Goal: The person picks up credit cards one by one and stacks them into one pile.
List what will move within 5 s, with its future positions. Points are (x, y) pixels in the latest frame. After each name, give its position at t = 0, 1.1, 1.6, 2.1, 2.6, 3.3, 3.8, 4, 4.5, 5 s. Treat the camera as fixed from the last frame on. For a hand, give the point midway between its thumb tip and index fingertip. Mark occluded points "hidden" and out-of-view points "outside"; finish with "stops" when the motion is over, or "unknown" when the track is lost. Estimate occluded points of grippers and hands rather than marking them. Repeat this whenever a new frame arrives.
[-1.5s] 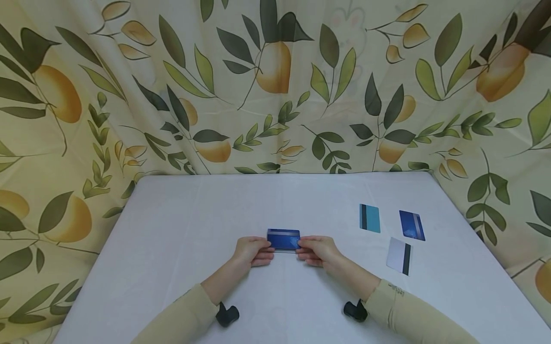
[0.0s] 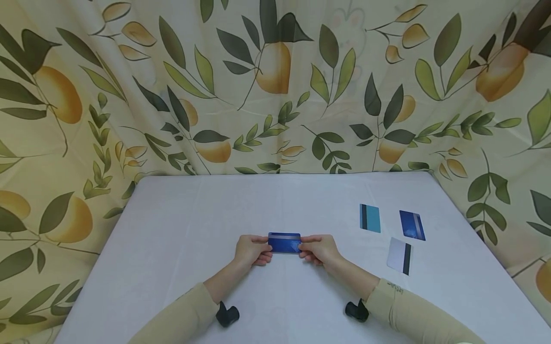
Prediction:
left hand: (281, 244) (280, 244) (280, 244) (279, 238) (300, 229) (343, 233) (374, 236) (381, 238) (389, 236) (395, 237)
right hand: (309, 244) (309, 244) (309, 244) (319, 238) (354, 223) (396, 236) (414, 248) (421, 249) (432, 247) (432, 248)

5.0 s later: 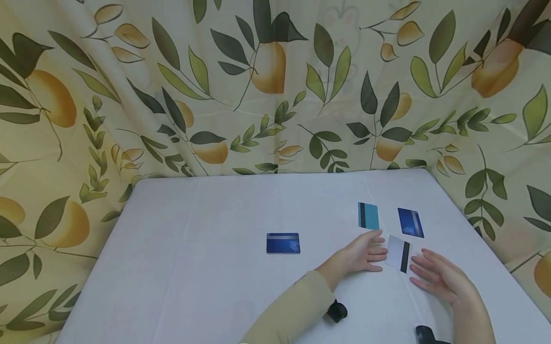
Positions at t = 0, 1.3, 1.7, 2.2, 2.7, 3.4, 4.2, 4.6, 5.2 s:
white credit card with black stripe: (398, 254) (397, 257) (394, 258) (391, 258) (384, 249) (361, 231) (340, 225) (331, 226) (323, 232)
left hand: (393, 235) (392, 241) (392, 244) (391, 247) (384, 244) (363, 230) (341, 225) (333, 226) (321, 220)
right hand: (431, 245) (430, 254) (426, 255) (415, 256) (404, 249) (383, 231) (361, 225) (352, 226) (344, 229)

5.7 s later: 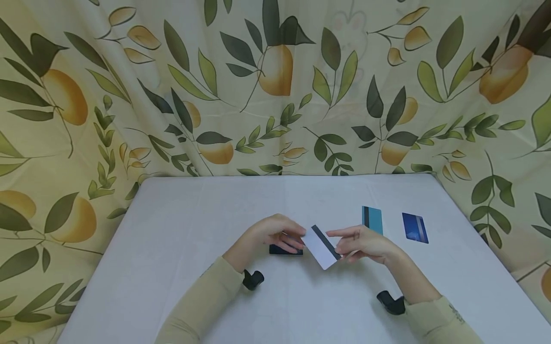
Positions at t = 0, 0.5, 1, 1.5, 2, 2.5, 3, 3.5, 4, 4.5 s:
white credit card with black stripe: (321, 247) (318, 253) (312, 238) (301, 225) (293, 228) (287, 235) (285, 242) stops
left hand: (316, 235) (312, 242) (306, 233) (295, 227) (287, 231) (283, 239) (282, 245) stops
right hand: (340, 241) (336, 246) (337, 227) (330, 226) (319, 233) (314, 238) (310, 243) stops

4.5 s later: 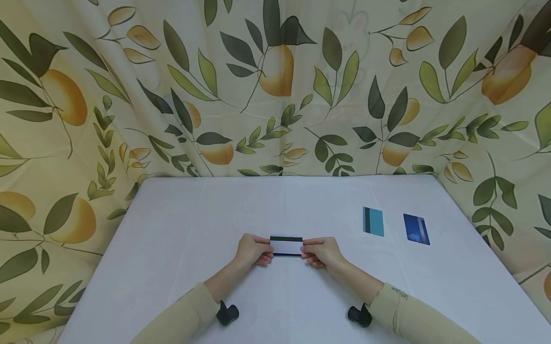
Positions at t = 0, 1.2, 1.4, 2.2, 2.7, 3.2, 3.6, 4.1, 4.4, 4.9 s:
left hand: (282, 246) (282, 247) (282, 247) (282, 240) (301, 226) (327, 214) (343, 206) (359, 207) (363, 208) (365, 209)
right hand: (310, 247) (310, 247) (311, 247) (321, 238) (345, 226) (376, 217) (393, 212) (403, 212) (404, 215) (403, 218)

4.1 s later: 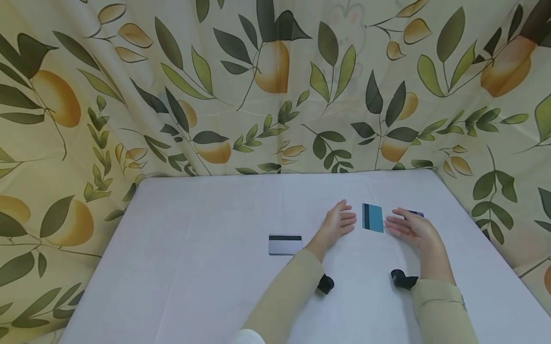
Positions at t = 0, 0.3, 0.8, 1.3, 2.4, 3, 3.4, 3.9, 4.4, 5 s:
teal credit card with black stripe: (373, 217) (373, 217) (373, 217) (372, 219) (369, 221) (361, 218) (351, 217) (342, 219) (336, 229) (325, 234)
left hand: (358, 204) (362, 205) (364, 206) (362, 206) (365, 214) (360, 223) (350, 223) (339, 223) (330, 230) (320, 231)
right hand: (403, 208) (403, 211) (402, 214) (396, 219) (388, 223) (381, 221) (371, 221) (361, 222) (360, 222) (350, 230)

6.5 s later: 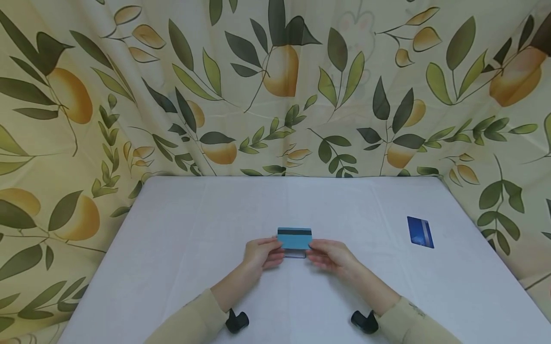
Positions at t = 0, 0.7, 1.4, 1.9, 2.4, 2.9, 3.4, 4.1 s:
teal credit card with black stripe: (294, 238) (288, 245) stops
right hand: (320, 242) (313, 248) stops

